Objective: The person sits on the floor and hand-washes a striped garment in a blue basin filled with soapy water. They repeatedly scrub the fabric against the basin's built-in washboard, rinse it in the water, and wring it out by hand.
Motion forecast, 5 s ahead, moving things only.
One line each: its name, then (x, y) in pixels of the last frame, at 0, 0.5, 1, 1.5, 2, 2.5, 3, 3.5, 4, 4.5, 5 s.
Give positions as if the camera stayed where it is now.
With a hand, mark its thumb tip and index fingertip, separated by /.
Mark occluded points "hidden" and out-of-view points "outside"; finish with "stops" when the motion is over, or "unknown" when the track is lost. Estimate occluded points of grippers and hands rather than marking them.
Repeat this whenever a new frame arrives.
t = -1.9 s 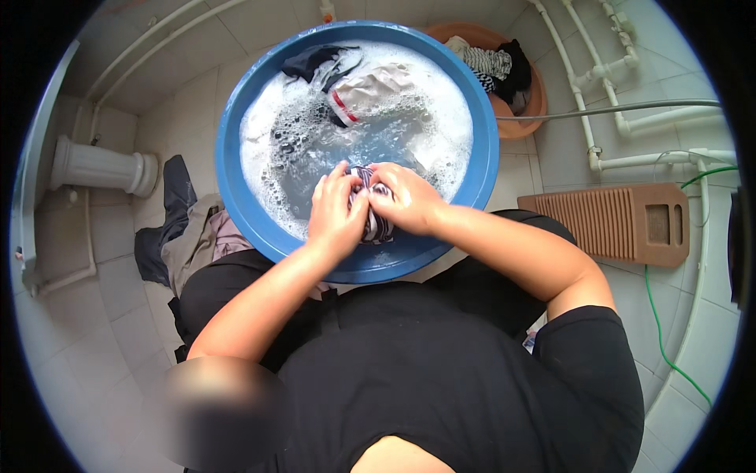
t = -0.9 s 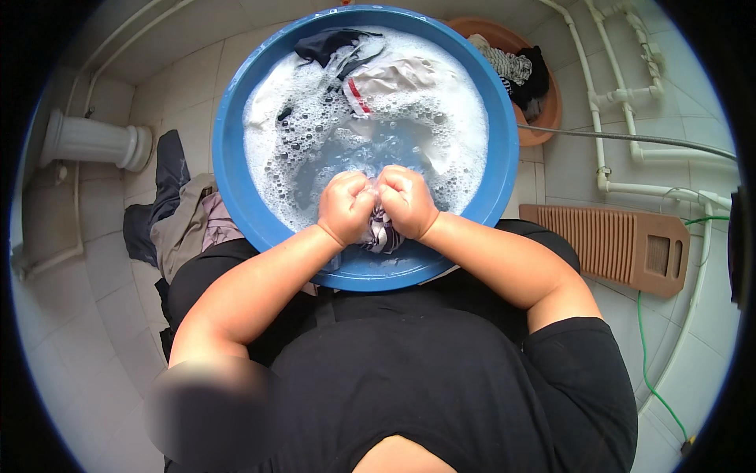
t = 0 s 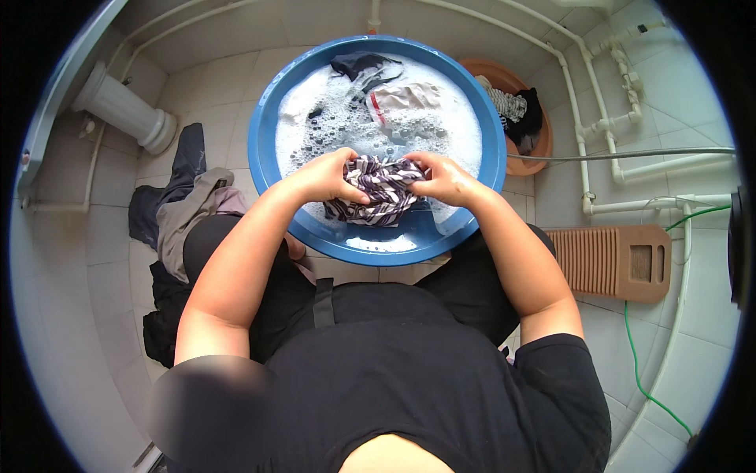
purple and white striped garment: (377, 190) (370, 135) (359, 136) (369, 130) (375, 139) (378, 153) (373, 147) (374, 156) (380, 148) (376, 152) (366, 145)
left hand: (363, 201)/(354, 157) (297, 117)/(295, 113) (369, 181)/(350, 152) (364, 160)/(358, 138) (371, 165)/(369, 159) (362, 144)/(370, 148) (343, 118)/(371, 125) (348, 121)/(367, 134) (351, 146)/(364, 155) (336, 125)/(356, 123) (350, 133)/(369, 139)
right hand: (415, 187)/(407, 160) (455, 124)/(453, 138) (422, 155)/(429, 137) (415, 122)/(408, 127) (430, 126)/(433, 121) (431, 160)/(423, 143) (413, 146)/(425, 150) (331, 193)/(340, 182) (350, 165)/(361, 172) (413, 150)/(425, 151) (342, 182)/(353, 172)

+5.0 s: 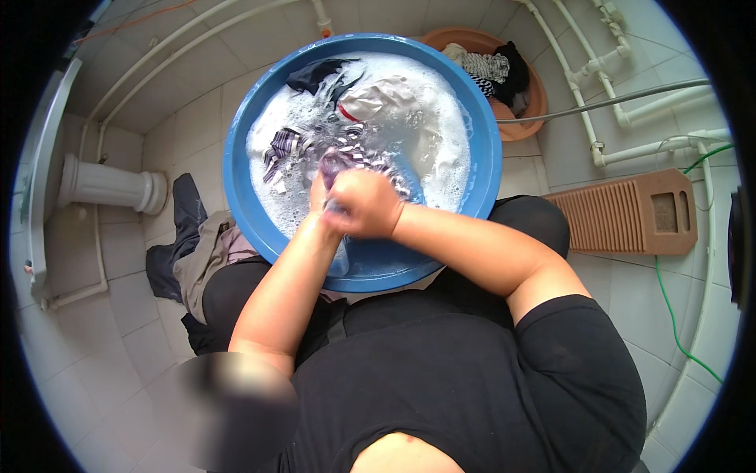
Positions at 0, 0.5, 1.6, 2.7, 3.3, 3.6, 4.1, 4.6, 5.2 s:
purple and white striped garment: (344, 163) (353, 174) (352, 180) (334, 156) (356, 162) (349, 166) (330, 154) (353, 165) (361, 180)
left hand: (326, 153)/(348, 153) (336, 155)/(360, 152) (343, 153)/(362, 157) (265, 143)/(321, 121) (316, 143)/(345, 137) (319, 146)/(348, 153) (341, 164)/(356, 164) (300, 141)/(337, 134) (350, 157)/(367, 158)
right hand: (329, 213)/(337, 199) (353, 150)/(369, 151) (343, 166)/(357, 170) (371, 165)/(360, 143) (388, 136)/(395, 126) (325, 220)/(322, 208) (340, 180)/(351, 181) (388, 144)/(407, 135) (354, 155)/(361, 161)

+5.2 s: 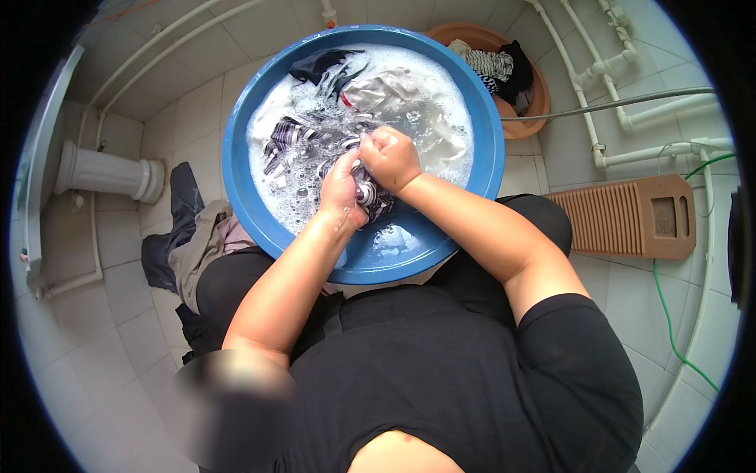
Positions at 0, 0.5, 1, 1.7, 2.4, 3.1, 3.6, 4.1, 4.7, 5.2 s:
purple and white striped garment: (360, 171) (350, 163) (372, 170) (373, 185) (370, 200) (357, 186) (346, 174) (357, 176) (376, 188) (375, 182)
left hand: (350, 148)/(367, 149) (386, 163)/(394, 174) (367, 182)/(352, 172) (346, 175)/(325, 161) (333, 138)/(354, 142) (298, 136)/(308, 132) (326, 134)/(337, 135) (335, 147)/(353, 152) (334, 171)/(313, 161) (344, 164)/(322, 155)
right hand: (354, 146)/(361, 152) (375, 141)/(387, 130) (390, 133)/(408, 122) (388, 152)/(397, 132) (345, 154)/(356, 153) (370, 158)/(371, 129) (333, 216)/(318, 185) (329, 202)/(334, 180) (384, 153)/(374, 129) (389, 148)/(388, 128)

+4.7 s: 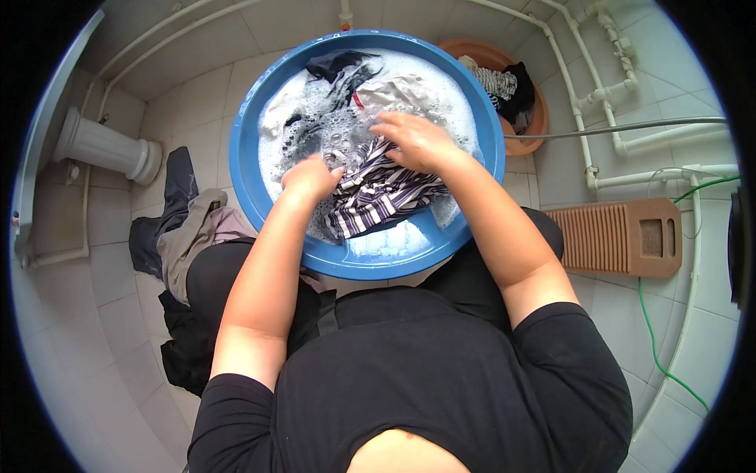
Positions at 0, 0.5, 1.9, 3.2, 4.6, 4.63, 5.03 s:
purple and white striped garment: (378, 189) (377, 184) (374, 180) (379, 174) (375, 174) (371, 172) (376, 180)
left hand: (339, 169)/(319, 157) (350, 163)/(328, 152) (336, 150)/(329, 135) (322, 129)/(346, 131) (328, 119)/(352, 124) (317, 116)/(341, 119) (349, 159)/(328, 143)
right hand: (391, 156)/(384, 132) (394, 152)/(395, 133) (374, 153)/(390, 132) (386, 118)/(400, 118) (370, 123)/(381, 122) (375, 115)/(384, 112) (380, 160)/(396, 149)

